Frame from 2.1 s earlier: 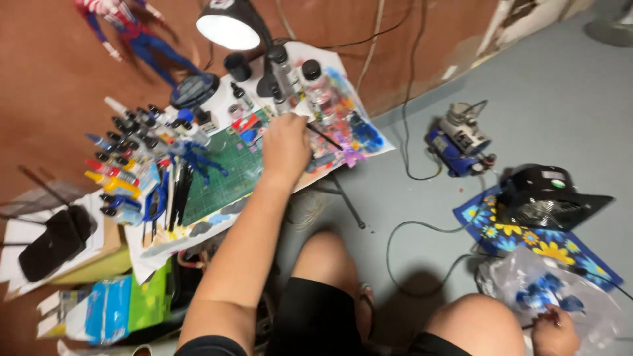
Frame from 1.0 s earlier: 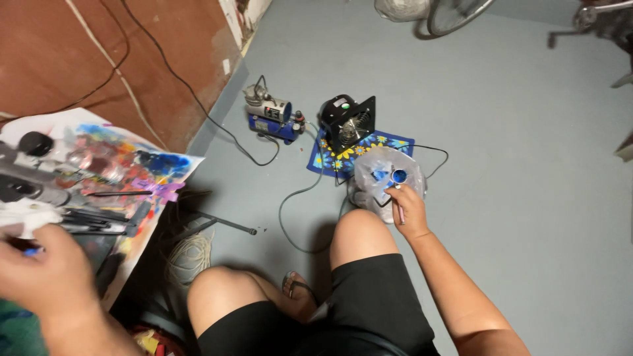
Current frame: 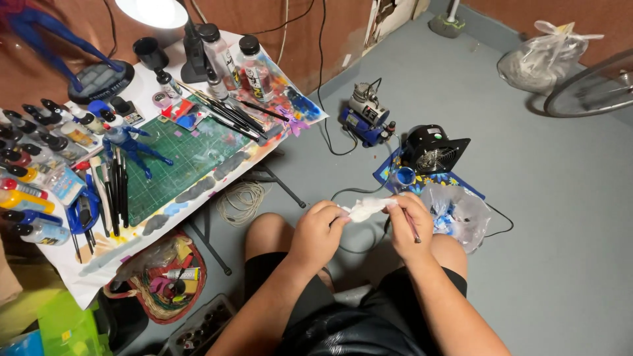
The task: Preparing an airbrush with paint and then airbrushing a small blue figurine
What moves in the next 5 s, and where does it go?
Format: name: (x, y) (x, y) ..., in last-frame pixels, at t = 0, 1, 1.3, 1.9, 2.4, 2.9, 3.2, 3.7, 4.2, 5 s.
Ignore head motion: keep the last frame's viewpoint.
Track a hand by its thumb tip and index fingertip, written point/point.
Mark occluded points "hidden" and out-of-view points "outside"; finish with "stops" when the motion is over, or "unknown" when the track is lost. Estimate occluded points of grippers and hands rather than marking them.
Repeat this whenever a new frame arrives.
airbrush with paint cup and red handle: (405, 205) (378, 224) (379, 224) (374, 228) (372, 221) (371, 229) (371, 222) (367, 219) (371, 219) (372, 224)
white tissue: (368, 208) (358, 215) (348, 207) (369, 194) (361, 194) (350, 210) (343, 208) (338, 214) (350, 215) (342, 216)
left hand: (347, 215)/(347, 212) (352, 219)/(347, 219) (340, 216)/(331, 220) (355, 189)/(350, 205) (354, 192)/(353, 197) (330, 220)/(352, 207) (326, 223)/(346, 212) (340, 232)/(354, 216) (358, 229)/(359, 218) (333, 242)/(341, 216)
right hand: (389, 201)/(384, 205) (366, 219)/(361, 221) (364, 222)/(362, 218) (360, 218)/(358, 219) (361, 219)/(357, 222) (360, 227)/(358, 231) (360, 223)/(358, 227) (361, 223)/(365, 229) (367, 229)/(375, 234) (363, 229)/(369, 233)

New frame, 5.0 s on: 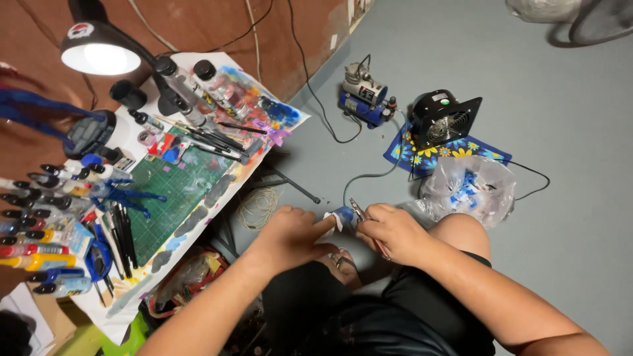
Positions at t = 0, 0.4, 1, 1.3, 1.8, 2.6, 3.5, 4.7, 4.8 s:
left hand: (330, 248)/(332, 220) (331, 226)/(328, 234) (347, 257)/(332, 237) (349, 250)/(343, 222) (351, 259)/(340, 231) (339, 218)/(336, 218) (330, 234)/(326, 195) (341, 252)/(351, 210) (340, 248)/(350, 209)
right hand: (356, 231)/(363, 233) (359, 230)/(366, 229) (372, 239)/(372, 237) (372, 232)/(372, 231) (369, 233)/(373, 234) (363, 231)/(368, 236) (367, 231)/(373, 233) (372, 233)/(376, 233) (372, 231)/(377, 232)

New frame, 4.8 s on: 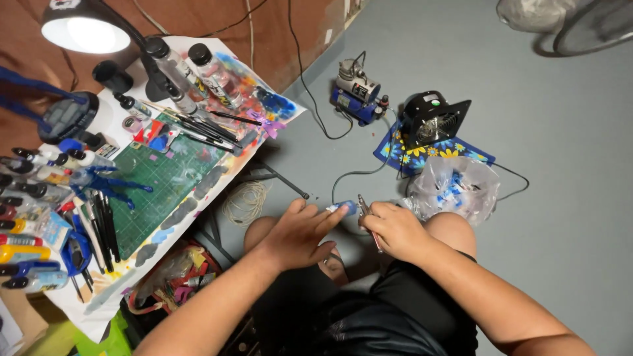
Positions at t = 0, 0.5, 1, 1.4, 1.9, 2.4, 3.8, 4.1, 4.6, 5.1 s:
airbrush with paint cup and red handle: (367, 217) (366, 226) (376, 218) (371, 214) (377, 216) (363, 218) (364, 223) (365, 223) (362, 229) (358, 228)
left hand: (335, 244)/(347, 206) (334, 251)/(350, 212) (335, 243)/(357, 216) (343, 246)/(339, 197) (325, 214)/(333, 189) (325, 221)/(330, 199) (324, 219)/(319, 203) (338, 216)/(339, 211) (315, 220)/(327, 225) (332, 217)/(336, 216)
right hand: (367, 229)/(372, 229) (361, 234)/(369, 236) (371, 227)/(374, 230) (373, 227)/(376, 228) (381, 226)/(377, 226) (358, 223)/(357, 224) (361, 230)/(358, 229) (360, 230)/(357, 229) (362, 234)/(357, 237) (356, 235)/(352, 237)

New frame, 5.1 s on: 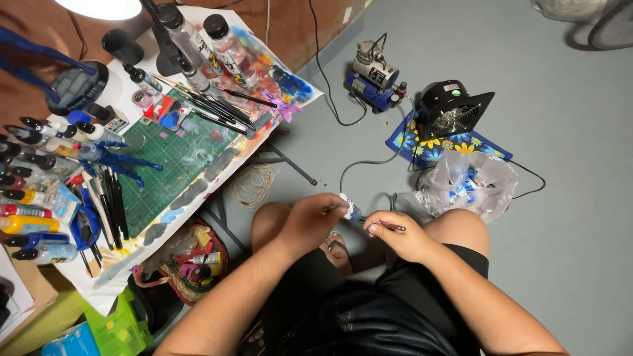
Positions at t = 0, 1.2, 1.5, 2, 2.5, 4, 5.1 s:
airbrush with paint cup and red handle: (370, 221) (366, 219) (363, 223) (359, 221) (363, 214) (354, 201) (385, 193)
white tissue: (345, 204) (342, 212) (339, 217) (334, 214) (337, 209) (467, 180) hidden
left hand: (344, 208)/(348, 207) (336, 231)/(341, 191) (314, 214)/(317, 198) (317, 211)/(314, 188) (325, 210)/(323, 179) (461, 180)/(468, 175) (294, 118)/(309, 106)
right hand: (368, 227)/(363, 229) (364, 226)/(369, 230) (366, 232)/(368, 233) (363, 227)/(361, 229) (365, 223)/(364, 223) (412, 215)/(411, 210) (383, 196)/(375, 198)

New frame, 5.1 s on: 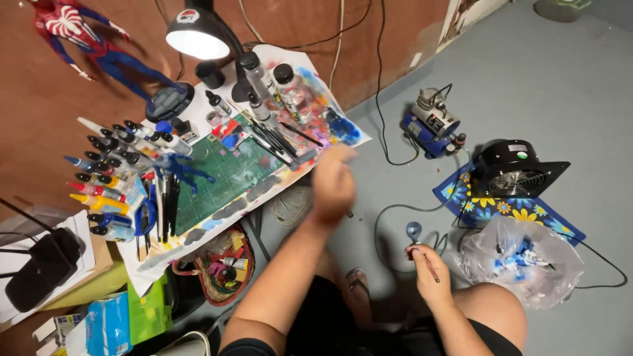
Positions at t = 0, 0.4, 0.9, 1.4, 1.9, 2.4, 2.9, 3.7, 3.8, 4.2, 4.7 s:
airbrush with paint cup and red handle: (419, 249) (411, 251) (424, 252) (408, 193) (395, 204) (350, 79) (297, 46) (296, 48) (298, 48) (300, 54) (313, 69)
clear labelled bottle with black cap: (292, 93) (286, 90) (288, 88) (368, 208) (367, 224) (347, 252) (341, 241) stops
left hand: (339, 163)/(355, 154) (306, 105)/(265, 88) (308, 99)/(280, 85) (376, 221)/(366, 190) (376, 235)/(362, 209) (350, 262)/(343, 239) (341, 249)/(339, 231) (346, 252)/(342, 233) stops
right hand: (416, 252)/(408, 251) (402, 257)/(395, 248) (414, 253)/(405, 248) (380, 205)/(391, 189) (374, 216)/(383, 208) (346, 86)/(346, 79) (294, 49)/(295, 48) (296, 50)/(294, 48) (299, 51)/(296, 48) (300, 58)/(299, 55) (313, 75)/(311, 72)

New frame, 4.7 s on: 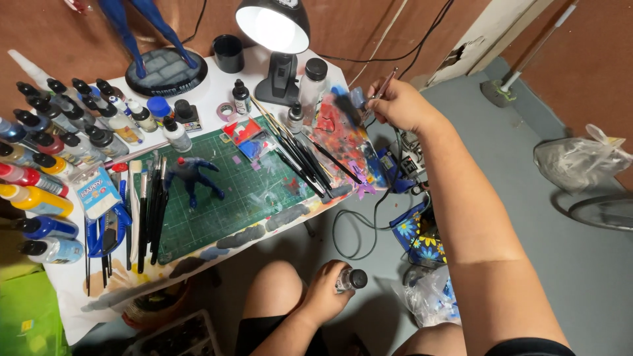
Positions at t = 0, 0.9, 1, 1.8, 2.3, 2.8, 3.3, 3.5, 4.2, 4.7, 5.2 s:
airbrush with paint cup and red handle: (374, 98) (368, 82) (364, 78) (376, 106) (372, 104) (378, 126) (389, 135) (392, 133) (440, 263) (431, 298) (425, 309)
clear labelled bottle with black cap: (349, 279) (348, 278) (348, 279) (349, 278) (350, 278) (349, 276) (347, 278) (347, 277) (346, 285) (392, 301) (402, 328)
left hand: (351, 293)/(348, 270) (350, 293)/(346, 269) (351, 292)/(347, 270) (352, 291)/(347, 269) (352, 291)/(348, 268) (352, 289)/(346, 264) (349, 291)/(346, 267) (348, 291)/(345, 267) (354, 296)/(349, 272) (378, 308)/(384, 281) (399, 345)/(398, 324)
right hand: (371, 104)/(371, 101) (366, 84)/(367, 83) (362, 79)/(362, 78) (373, 114)/(373, 110) (369, 108)/(369, 105) (378, 128)/(378, 126) (388, 141)/(387, 137) (390, 136)/(387, 133) (435, 270)/(420, 262) (408, 328)/(417, 298) (401, 334)/(414, 315)

